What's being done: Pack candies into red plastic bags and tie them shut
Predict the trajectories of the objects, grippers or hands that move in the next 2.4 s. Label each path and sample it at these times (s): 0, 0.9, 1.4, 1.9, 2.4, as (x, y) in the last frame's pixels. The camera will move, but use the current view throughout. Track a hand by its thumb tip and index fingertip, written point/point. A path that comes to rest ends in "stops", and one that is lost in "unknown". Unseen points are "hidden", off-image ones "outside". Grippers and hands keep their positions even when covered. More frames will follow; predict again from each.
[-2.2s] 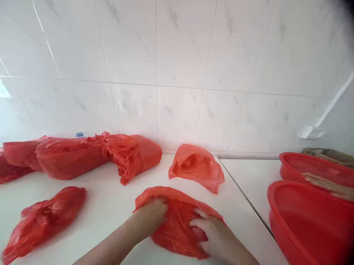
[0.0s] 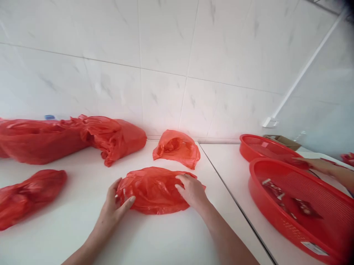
red plastic bag: (157, 191) (165, 197) (165, 196) (164, 194) (175, 199)
left hand: (133, 192)/(122, 179) (133, 200)/(131, 204) (135, 196)/(137, 198) (135, 196)/(137, 195) (152, 193)/(157, 192)
right hand: (177, 184)/(175, 177) (155, 204)/(152, 197) (157, 203)/(154, 195) (157, 204)/(156, 195) (167, 206)/(167, 212)

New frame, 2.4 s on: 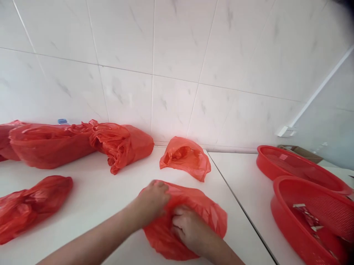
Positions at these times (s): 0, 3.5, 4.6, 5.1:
handful of red and gold wrapped candies: (318, 228) (186, 207) (179, 206) (179, 206)
right hand: (176, 227)/(176, 236) (186, 198)/(183, 198) unknown

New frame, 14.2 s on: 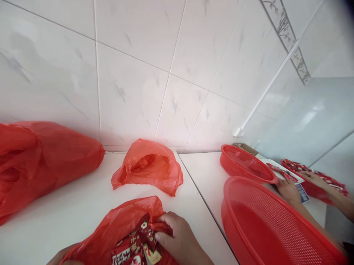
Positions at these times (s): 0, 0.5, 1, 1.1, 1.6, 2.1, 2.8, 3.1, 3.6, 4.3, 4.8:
red plastic bag: (124, 236) (127, 247) outside outside outside hidden hidden hidden hidden outside outside
right hand: (160, 237)/(153, 226) (169, 218)/(167, 221) (185, 204)/(184, 215) (191, 202)/(190, 211) (204, 198)/(197, 196) (222, 163)/(216, 168) (159, 211)/(154, 191) (145, 201)/(139, 211) (162, 183)/(144, 195) (155, 203)/(142, 194) (161, 188)/(147, 186)

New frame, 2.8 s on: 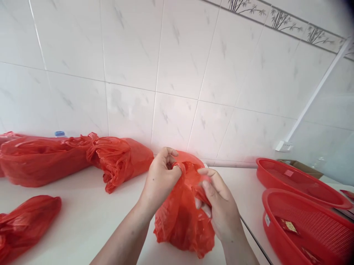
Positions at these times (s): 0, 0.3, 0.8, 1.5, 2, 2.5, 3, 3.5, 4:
red plastic bag: (184, 217) (189, 229) (188, 222) (191, 220) (192, 217) (185, 225) (193, 233) (141, 214) (96, 197)
left hand: (178, 168)/(179, 158) (192, 181)/(193, 158) (189, 187)/(192, 192) (188, 187)/(186, 191) (186, 190)/(185, 194) (148, 249)/(152, 250) (175, 246)/(192, 204) unknown
right hand: (202, 179)/(197, 174) (193, 178)/(188, 185) (201, 172)/(189, 180) (196, 188)/(187, 181) (200, 177)/(190, 176) (200, 184)/(195, 182) (222, 184)/(218, 188) (223, 188)/(217, 192) (224, 187)/(216, 191)

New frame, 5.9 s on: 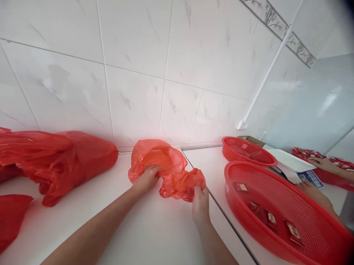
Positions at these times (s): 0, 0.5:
red plastic bag: (181, 184) (169, 216)
left hand: (161, 174)/(164, 170) (168, 195)/(172, 192)
right hand: (193, 180)/(188, 181) (181, 189)/(174, 194)

